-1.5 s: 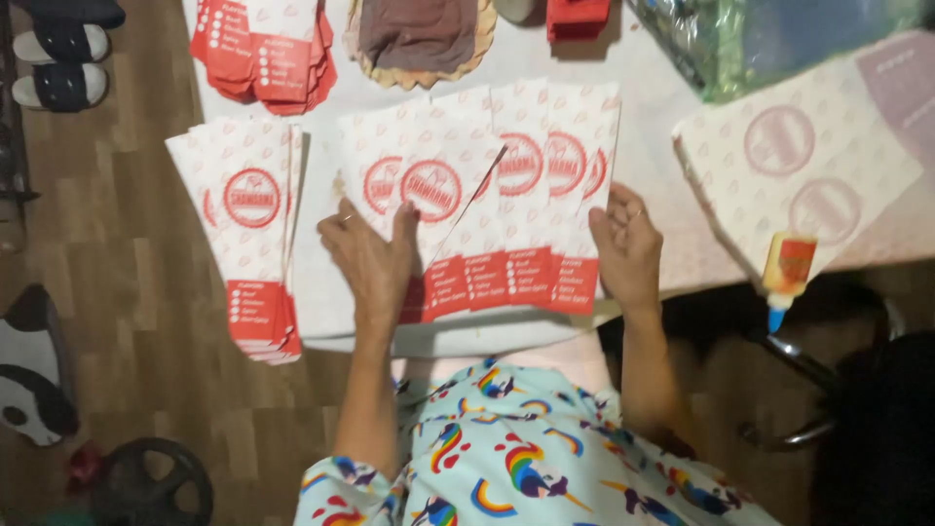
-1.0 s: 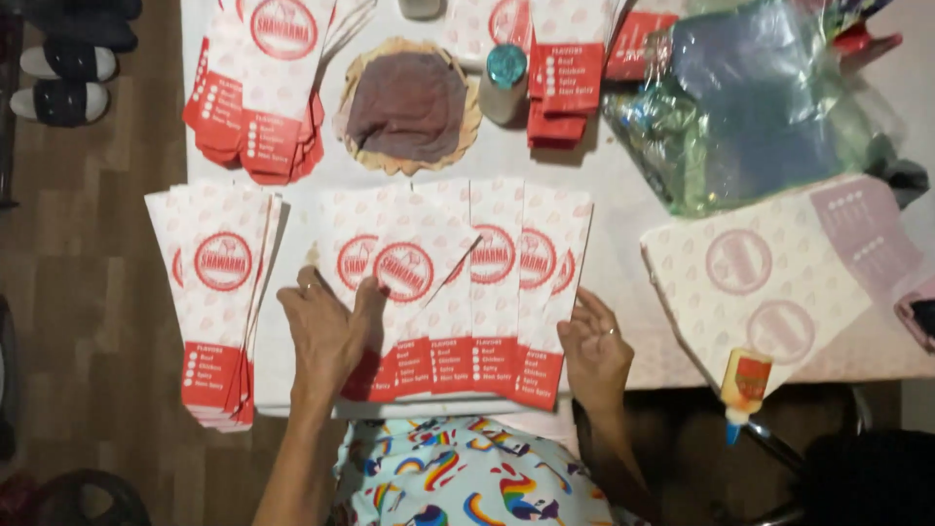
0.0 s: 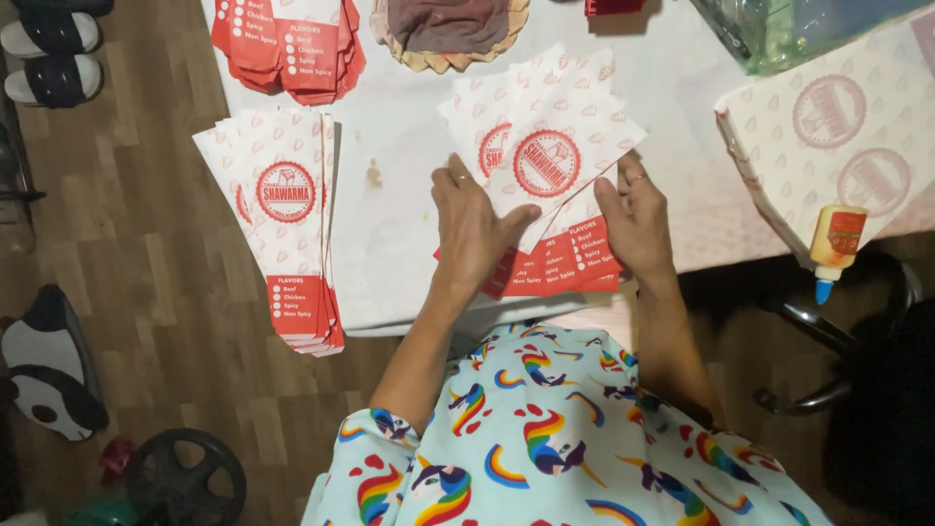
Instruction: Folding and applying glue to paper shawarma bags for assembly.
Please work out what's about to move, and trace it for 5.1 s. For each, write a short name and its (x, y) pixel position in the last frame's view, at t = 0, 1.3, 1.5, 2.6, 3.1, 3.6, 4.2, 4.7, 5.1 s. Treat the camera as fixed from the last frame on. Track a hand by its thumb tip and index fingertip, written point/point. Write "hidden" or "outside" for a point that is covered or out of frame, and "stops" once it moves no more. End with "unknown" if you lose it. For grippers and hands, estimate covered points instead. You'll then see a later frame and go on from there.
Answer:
bundle of red and white shawarma bags: (545, 178) (537, 172) (498, 161) (582, 162) (574, 191) (577, 190) (583, 195) (576, 197) (572, 201)
left hand: (539, 209)/(454, 154) (528, 204)/(473, 179) (534, 165)/(508, 152) (562, 167)/(548, 157) (493, 203)/(433, 143) (518, 206)/(477, 154) (506, 213)/(469, 165) (510, 209)/(474, 157) (512, 206)/(474, 152)
right hand: (594, 183)/(598, 152) (545, 225)/(570, 193) (539, 223)/(543, 166) (626, 224)/(720, 176) (656, 199)/(690, 184) (709, 208)/(725, 187) (732, 197)/(734, 198) (713, 214)/(729, 175) (737, 232)/(724, 169)

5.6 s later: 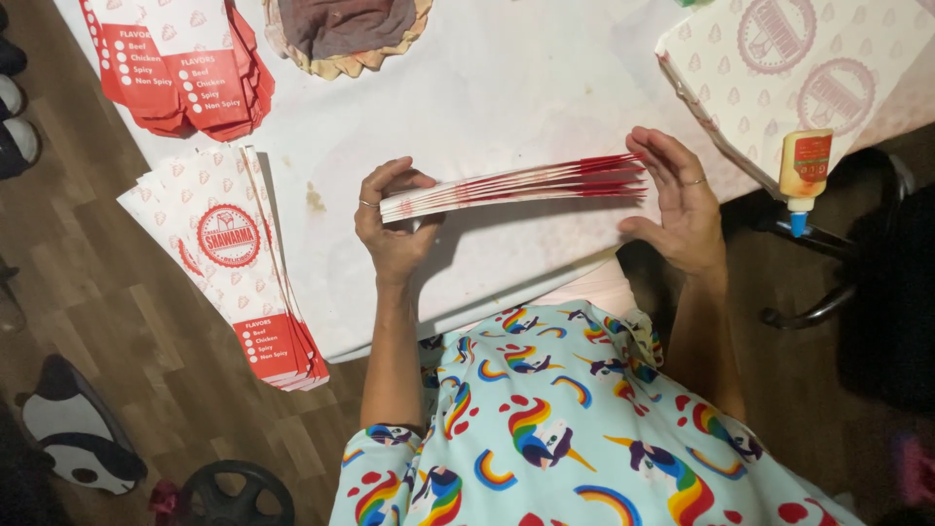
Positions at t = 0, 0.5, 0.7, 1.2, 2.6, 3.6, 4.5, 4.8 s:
bundle of red and white shawarma bags: (514, 186) (518, 192) (517, 184) (526, 198) (577, 329) (569, 320) (564, 322) (612, 200)
left hand: (450, 198)/(405, 161) (463, 205)/(429, 168) (453, 198)/(435, 171) (405, 253)/(321, 136) (576, 333)/(556, 321) (557, 320)/(537, 310) (525, 307)/(533, 304) (423, 224)/(425, 220)
right hand: (610, 232)/(656, 133) (602, 187)/(637, 140) (618, 178)/(638, 141) (676, 190)/(759, 136) (580, 331)/(589, 315) (585, 300)/(587, 283) (643, 285)/(605, 239) (712, 107)/(643, 107)

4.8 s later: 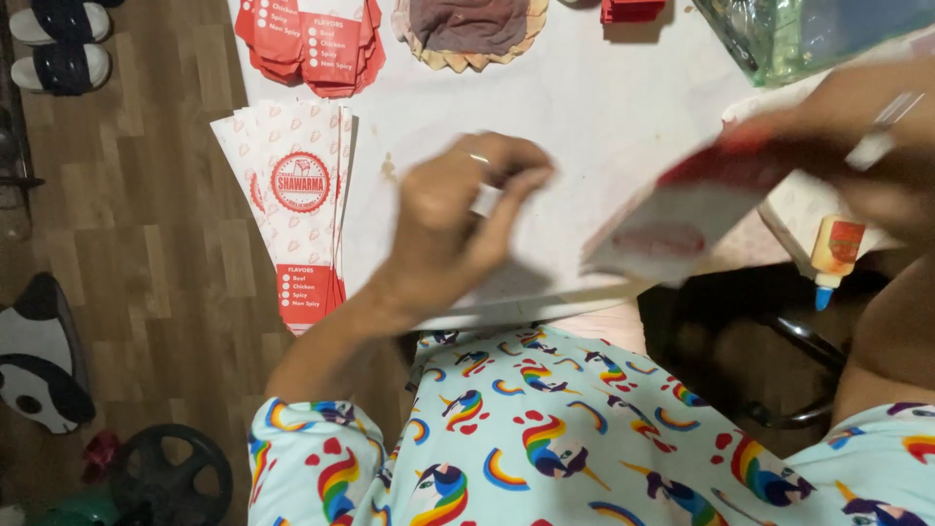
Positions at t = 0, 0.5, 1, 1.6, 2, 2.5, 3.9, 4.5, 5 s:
red and white paper shawarma bag: (301, 207) (301, 207) (319, 200) (553, 173) (623, 154) (657, 154) (649, 164) stops
red and white paper shawarma bag: hidden hidden hidden (517, 173) (538, 179) stops
red and white paper shawarma bag: hidden hidden hidden (491, 176) (492, 169) (533, 177) stops
left hand: (541, 173)/(545, 169) (323, 220)/(246, 202) (343, 237)/(310, 215) (592, 234)/(571, 201) (543, 214)/(532, 177) (627, 267)/(628, 261) (632, 268)/(627, 270) (623, 268)/(632, 266) (624, 268)/(630, 266)

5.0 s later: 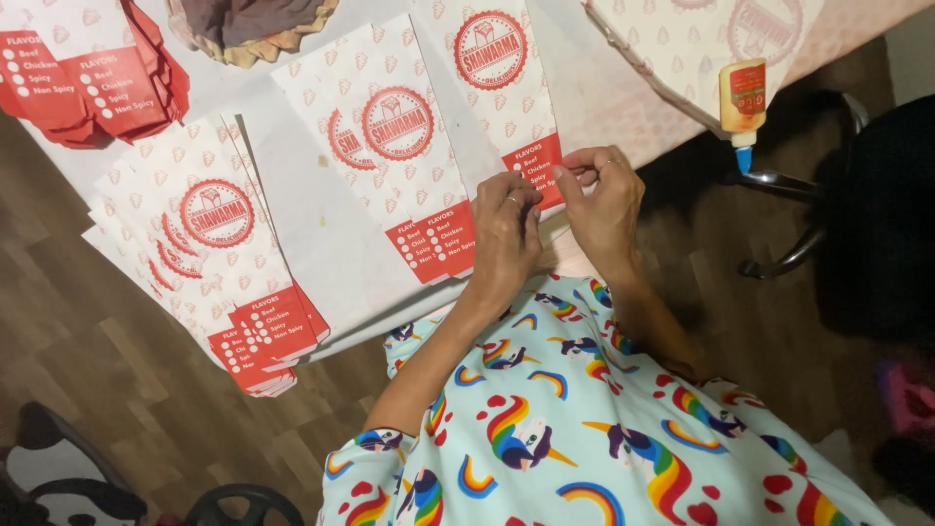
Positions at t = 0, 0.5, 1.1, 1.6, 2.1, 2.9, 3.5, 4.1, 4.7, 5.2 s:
red and white paper shawarma bag: (505, 88) (555, 69) (556, 73) (556, 73) (556, 73) (556, 73) (556, 73) (566, 68) (562, 73) (569, 75)
red and white paper shawarma bag: (412, 150) (412, 150) (412, 150) (404, 153) (500, 92) stops
left hand: (535, 207)/(539, 202) (463, 223)/(427, 195) (468, 229)/(391, 187) (435, 223)/(401, 194) (539, 224)/(534, 209) (546, 212)/(540, 212) (537, 209)/(539, 199) (538, 209)/(540, 187) stops
right hand: (555, 169)/(567, 165) (609, 151)/(617, 151) (497, 199)/(505, 188) (464, 218)/(476, 198) (545, 158)/(561, 149) (558, 200)/(560, 199) (563, 194)/(558, 191) (589, 161)/(619, 148) (604, 151)/(618, 151) (543, 193)/(539, 185)

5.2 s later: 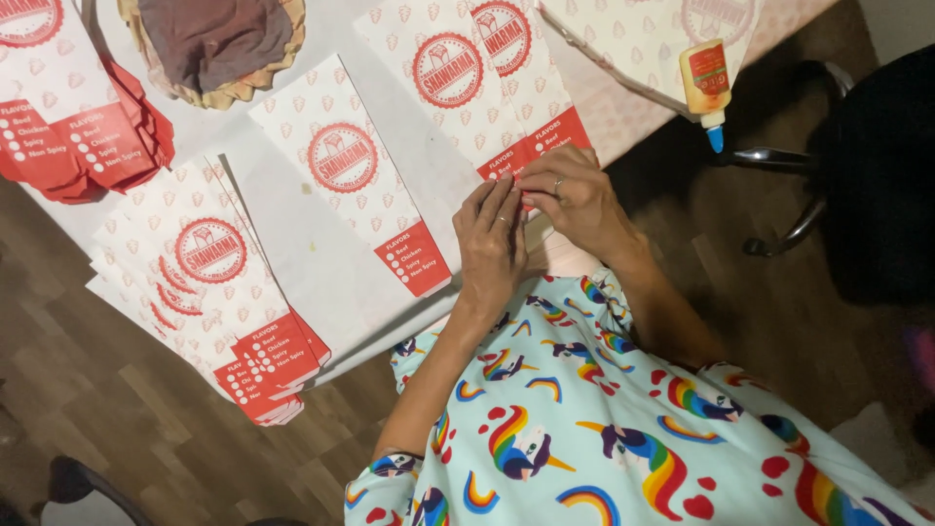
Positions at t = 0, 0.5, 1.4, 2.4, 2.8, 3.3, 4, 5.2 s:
red and white paper shawarma bag: (361, 181) (361, 181) (363, 181) (423, 139) (424, 138) (423, 133) (420, 135) (429, 131)
left hand: (522, 209)/(519, 189) (477, 247)/(472, 224) (431, 289)/(432, 284) (484, 243)/(482, 242) (483, 240)/(481, 244) (486, 234)/(481, 240) (481, 239)/(479, 248) (474, 238)/(477, 233)
right hand: (523, 194)/(518, 186) (508, 206)/(506, 195) (440, 277)/(445, 277) (499, 234)/(497, 232) (496, 230)/(497, 229) (499, 223)/(501, 221) (499, 228)/(500, 225) (492, 228)/(497, 216)

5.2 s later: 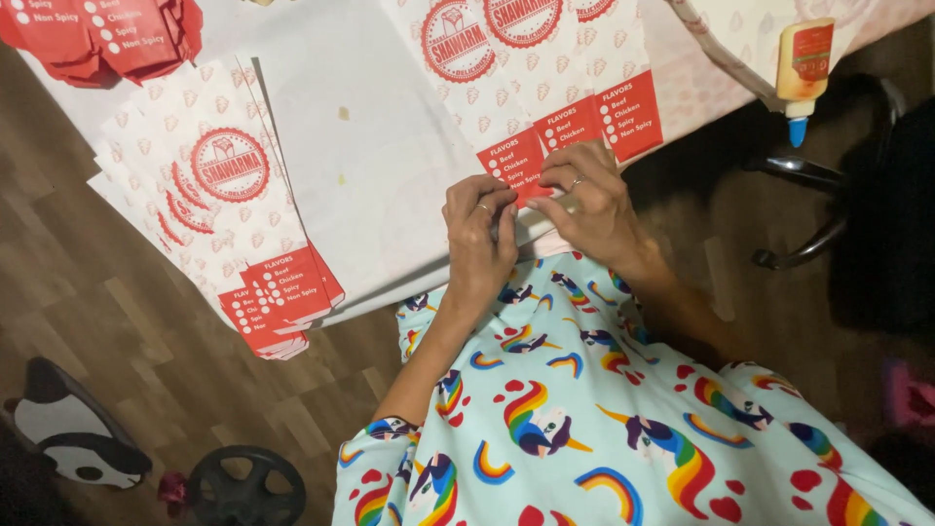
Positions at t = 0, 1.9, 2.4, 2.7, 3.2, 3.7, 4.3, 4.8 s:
stack of red and white shawarma bags: (205, 212) (205, 212) (231, 200) (238, 208) (251, 213) (242, 227) (241, 228) (229, 228)
red and white paper shawarma bag: (245, 193) (245, 193) (245, 193) (240, 188) (261, 183) (253, 204) (335, 140) (407, 122)
left hand: (511, 203)/(515, 198) (250, 239)/(154, 251) (275, 234)/(209, 238) (244, 248)/(204, 243) (238, 242)/(211, 235) (295, 217)/(222, 219) (264, 247)/(201, 249) (219, 241)/(217, 258)

